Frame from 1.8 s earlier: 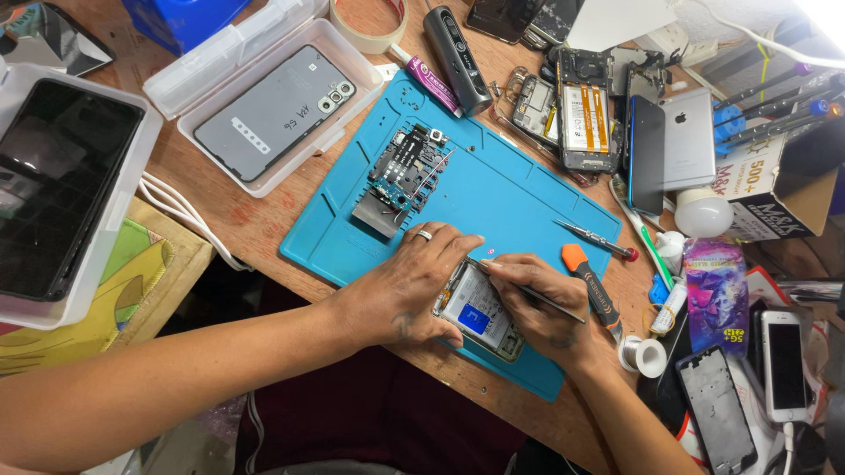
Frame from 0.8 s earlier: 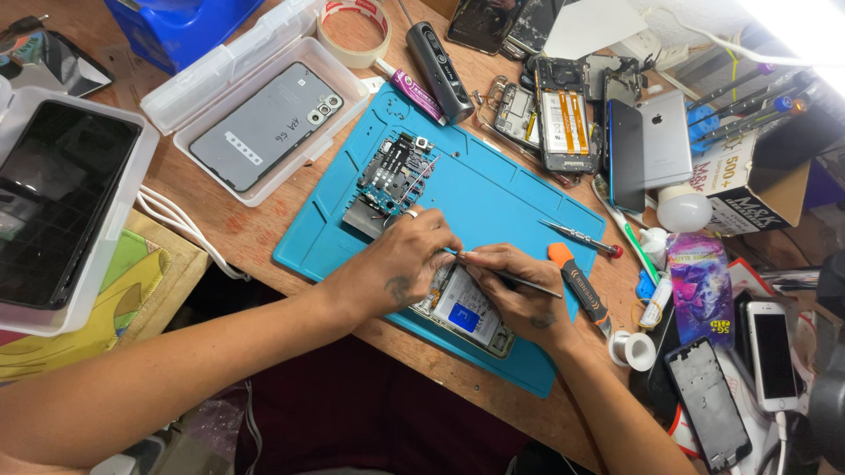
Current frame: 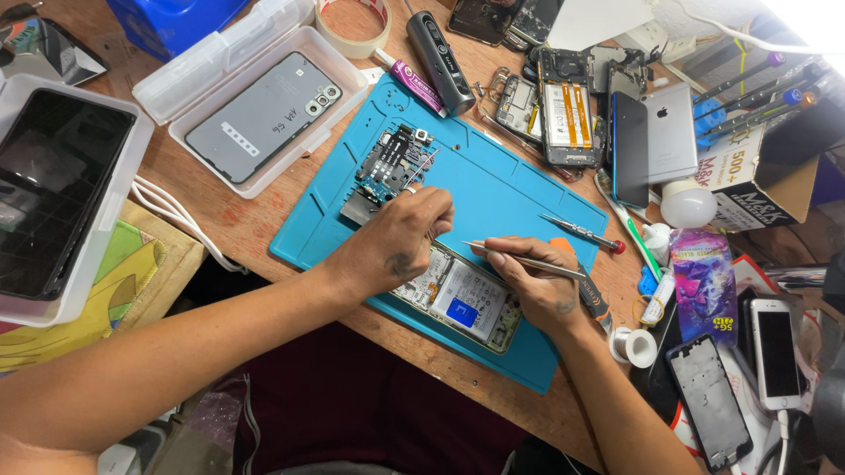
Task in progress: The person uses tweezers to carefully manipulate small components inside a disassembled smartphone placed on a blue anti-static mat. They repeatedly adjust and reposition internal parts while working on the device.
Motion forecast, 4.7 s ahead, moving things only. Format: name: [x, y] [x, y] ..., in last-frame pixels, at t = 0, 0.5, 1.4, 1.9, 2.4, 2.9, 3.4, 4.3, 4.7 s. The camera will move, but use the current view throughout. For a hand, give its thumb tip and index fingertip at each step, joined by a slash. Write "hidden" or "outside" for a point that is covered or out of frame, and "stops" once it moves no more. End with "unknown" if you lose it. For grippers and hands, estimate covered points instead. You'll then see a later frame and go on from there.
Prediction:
metal tweezers: [524, 260] [529, 280] [572, 312] [566, 310] [561, 304] [560, 303] [563, 305] [555, 299] [551, 297]
left hand: [440, 221]/[439, 230] [424, 217]/[459, 198] [454, 351]/[470, 253] stops
right hand: [495, 257]/[486, 246] [495, 271]/[487, 261] [538, 302]/[531, 292] [533, 300]/[527, 288] [527, 297]/[521, 283] [528, 295]/[520, 284] [531, 296]/[524, 286] [522, 296]/[515, 278] [518, 293]/[510, 276]

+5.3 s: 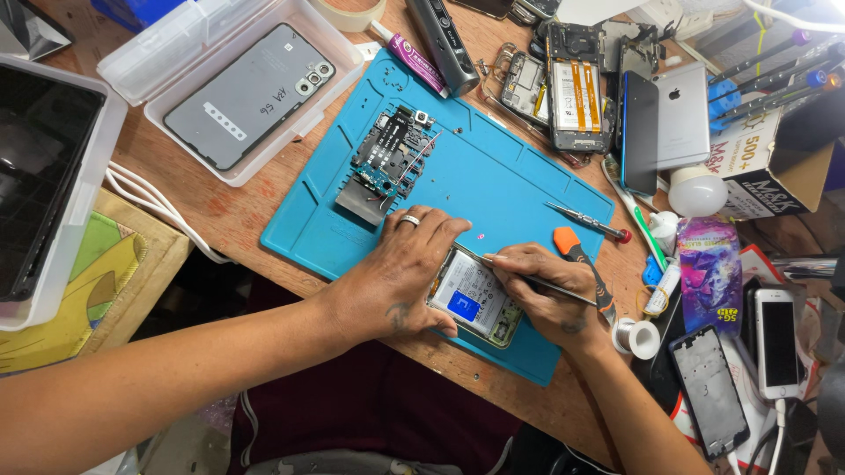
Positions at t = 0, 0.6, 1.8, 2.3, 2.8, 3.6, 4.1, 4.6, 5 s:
metal tweezers: [539, 281] [533, 277] [542, 288] [591, 298] [536, 317] [497, 305] [519, 310] [488, 298] [494, 280]
left hand: [455, 350]/[467, 224] [455, 349]/[467, 224] [476, 281]/[458, 278] [470, 244]/[470, 194] [445, 327]/[449, 231] [446, 321]/[451, 228] [442, 329]/[445, 232] [453, 332]/[462, 204] [460, 305]/[448, 224]
right hand: [507, 279]/[496, 261] [502, 277]/[490, 257] [508, 288]/[499, 276] [544, 275]/[535, 249] [526, 303]/[508, 277] [477, 298]/[466, 251] [497, 304]/[483, 263] [471, 289]/[455, 246] [469, 270]/[456, 234]

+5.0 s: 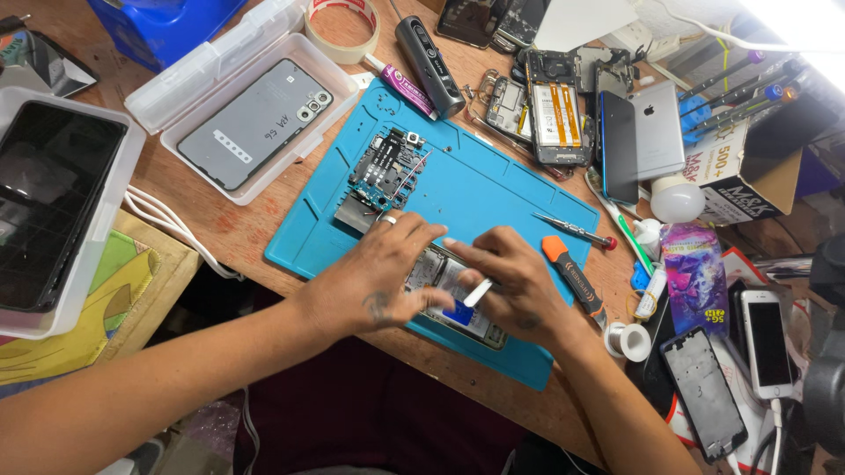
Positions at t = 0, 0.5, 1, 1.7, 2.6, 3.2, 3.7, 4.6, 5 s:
metal tweezers: [482, 288] [576, 273] [532, 296] [522, 301] [493, 274] [506, 276] stops
left hand: [450, 312]/[437, 236] [435, 305]/[411, 224] [425, 332]/[422, 230] [426, 330]/[423, 230] [429, 323]/[427, 202] [425, 325]/[424, 224] [425, 325]/[424, 229] [424, 328]/[423, 233] [425, 325]/[423, 226]
right hand: [458, 278]/[445, 245] [547, 259]/[523, 232] [502, 283]/[508, 278] [492, 283]/[504, 286] [460, 263]/[469, 261] [473, 266]/[481, 266] [467, 264]/[471, 263] stops

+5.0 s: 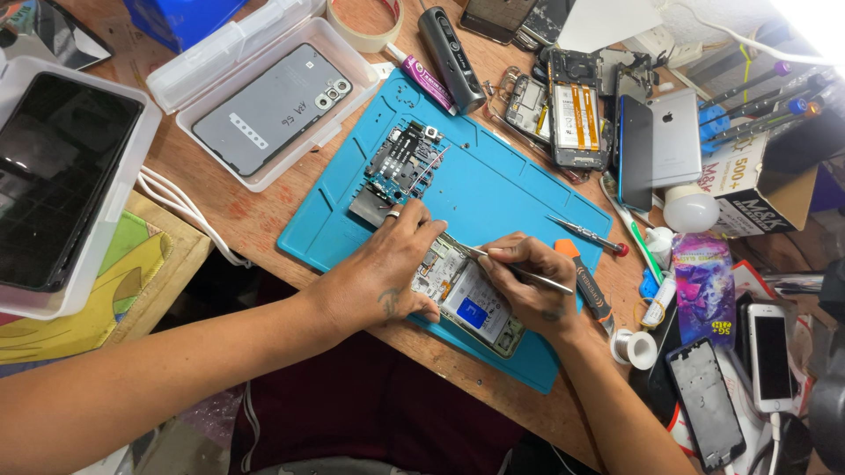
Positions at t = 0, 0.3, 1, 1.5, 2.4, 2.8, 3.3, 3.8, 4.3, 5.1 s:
metal tweezers: [519, 270] [531, 258] [527, 257] [526, 255] [538, 250] [539, 247] [531, 262] [540, 287] [531, 287] [511, 268]
left hand: [440, 321]/[443, 222] [461, 258]/[453, 230] [453, 231]/[449, 233] [431, 222]/[442, 233] [498, 204]/[461, 209] [449, 205]/[449, 203] [430, 257]/[446, 220] [436, 263]/[451, 219] [424, 256]/[453, 219] [410, 260]/[446, 213]
right hand: [486, 262]/[490, 262] [502, 249]/[512, 251] [498, 247]/[502, 248] [498, 246]/[503, 246] [514, 241]/[520, 237] [518, 237]/[507, 222] [503, 252]/[496, 242] [496, 269]/[514, 274] [490, 267]/[502, 271] [473, 255]/[488, 260]

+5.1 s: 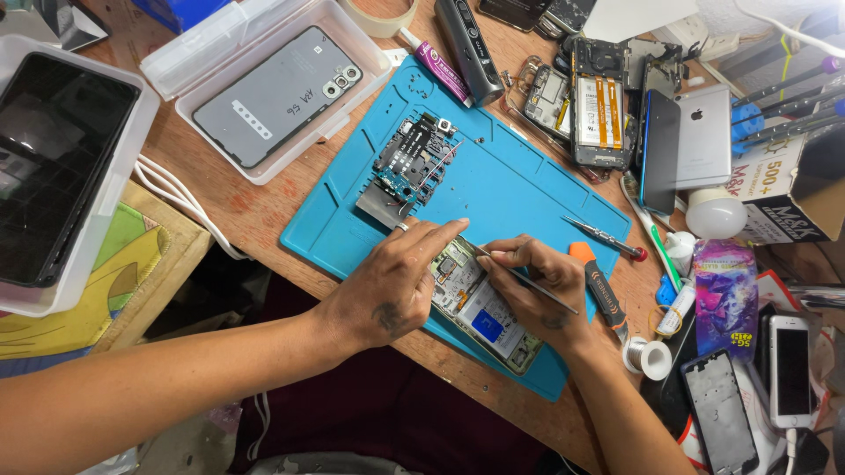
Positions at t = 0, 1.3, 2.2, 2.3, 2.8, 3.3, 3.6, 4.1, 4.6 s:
metal tweezers: [526, 280] [533, 257] [540, 307] [537, 307] [536, 314] [524, 295] [520, 284] [517, 282] [518, 274]
left hand: [420, 268]/[460, 219] [458, 263]/[462, 230] [446, 247]/[451, 243] [446, 247]/[451, 236] [447, 245]/[445, 246] [448, 248]/[444, 246] [449, 250]/[444, 247] [449, 245]/[445, 246] [448, 246]/[448, 242]
right hand: [486, 264]/[501, 269] [494, 256]/[502, 254] [501, 288]/[512, 283] [500, 288]/[508, 284] [498, 292]/[503, 288] [481, 278]/[487, 272] [482, 273]/[485, 268] [483, 268]/[483, 264] [478, 266]/[479, 261]

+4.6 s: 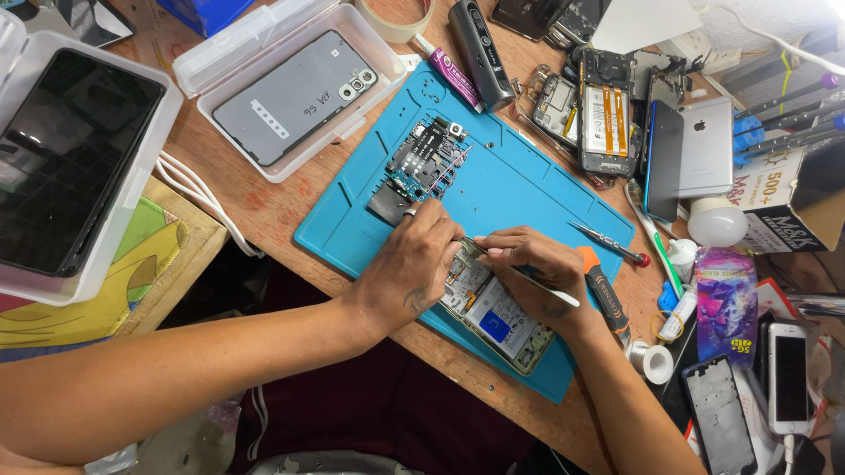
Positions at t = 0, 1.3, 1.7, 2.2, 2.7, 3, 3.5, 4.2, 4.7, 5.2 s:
metal tweezers: [526, 273] [547, 274] [539, 282] [532, 293] [528, 283] [535, 276] [531, 278] [529, 268] stops
left hand: [457, 245]/[458, 241] [453, 257]/[446, 257] [441, 256]/[449, 237] [434, 258]/[450, 234] [436, 260]/[451, 235] [435, 261]/[451, 234] [439, 261]/[453, 233] stops
right hand: [485, 265]/[488, 260] [511, 261]/[508, 252] [515, 275]/[512, 239] [504, 279]/[493, 263] [502, 278]/[489, 256] [508, 270]/[496, 251] [504, 271]/[492, 254] [500, 264]/[490, 248] [506, 267]/[495, 255] [499, 265]/[490, 250]

